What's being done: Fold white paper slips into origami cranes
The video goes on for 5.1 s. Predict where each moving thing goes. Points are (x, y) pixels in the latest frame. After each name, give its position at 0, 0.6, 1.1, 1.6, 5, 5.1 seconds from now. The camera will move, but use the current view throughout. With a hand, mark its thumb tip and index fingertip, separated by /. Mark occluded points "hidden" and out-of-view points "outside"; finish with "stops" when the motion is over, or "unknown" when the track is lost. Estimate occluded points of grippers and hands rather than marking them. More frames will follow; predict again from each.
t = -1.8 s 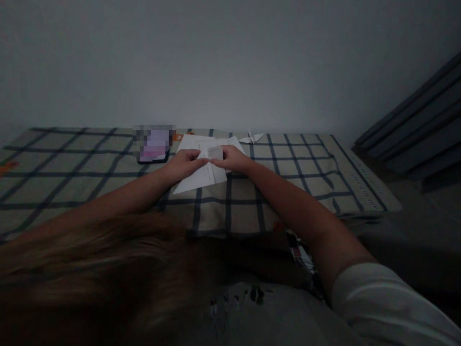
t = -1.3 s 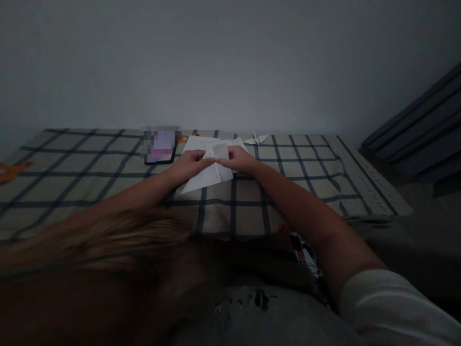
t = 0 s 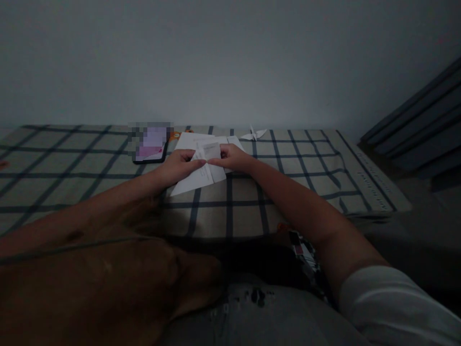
white paper folded into a triangle: (197, 175) (197, 174) (201, 170) (200, 169) (202, 160) (202, 160)
left hand: (206, 163)/(206, 166) (204, 163)/(204, 165) (208, 161)/(207, 163) (209, 160)/(208, 160) (209, 157)/(211, 153) (209, 156)/(211, 152)

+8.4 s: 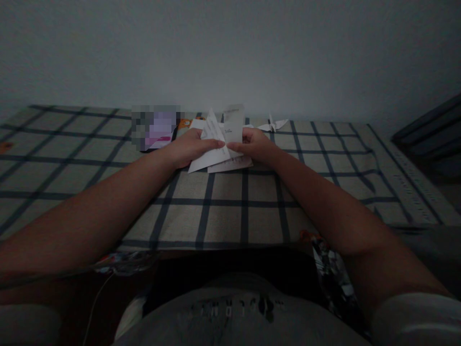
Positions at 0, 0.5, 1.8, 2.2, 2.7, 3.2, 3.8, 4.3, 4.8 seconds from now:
narrow white paper strip: (233, 131) (232, 131) (229, 127) (232, 126) (230, 127) (232, 129) (227, 124) stops

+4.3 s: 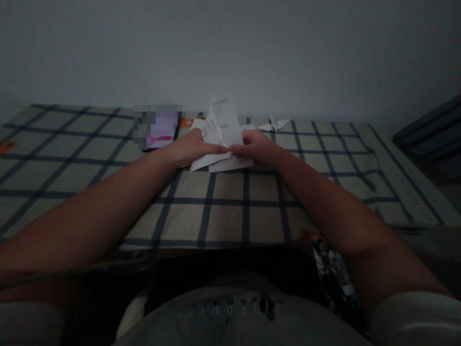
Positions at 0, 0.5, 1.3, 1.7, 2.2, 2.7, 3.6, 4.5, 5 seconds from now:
white paper folded into a triangle: (212, 143) (213, 143) (212, 143) (212, 142) (211, 142) (211, 141) hidden (225, 133) (230, 128)
narrow white paper strip: (230, 125) (230, 124) (233, 122) (233, 120) (239, 118) (241, 131) (244, 143) hidden hidden
right hand: (227, 151)/(233, 150) (226, 153)/(230, 150) (227, 150)/(232, 149) (227, 149)/(233, 150) (228, 147)/(235, 149) (242, 148)/(239, 142) (246, 143)/(250, 147) (237, 131)/(242, 142) (241, 129)/(243, 135)

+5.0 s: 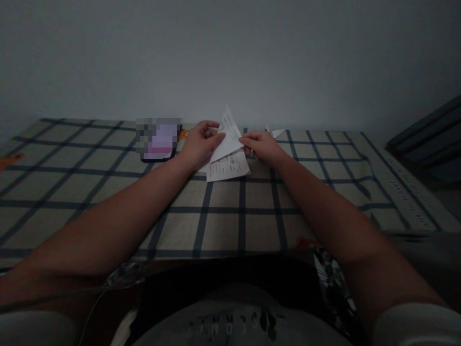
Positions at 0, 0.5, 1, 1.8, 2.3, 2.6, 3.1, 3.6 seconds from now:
left hand: (224, 138)/(220, 128) (235, 151)/(230, 127) (223, 135)/(219, 120) (223, 137)/(222, 123) (221, 127)/(225, 122) (233, 144)/(231, 130) (230, 140)/(229, 136) (232, 144)/(231, 138)
right hand: (238, 139)/(240, 145) (233, 140)/(242, 147) (236, 138)/(243, 144) (238, 155)/(228, 143) (235, 141)/(241, 151) (237, 136)/(242, 143) (236, 134)/(240, 128) (234, 136)/(244, 146)

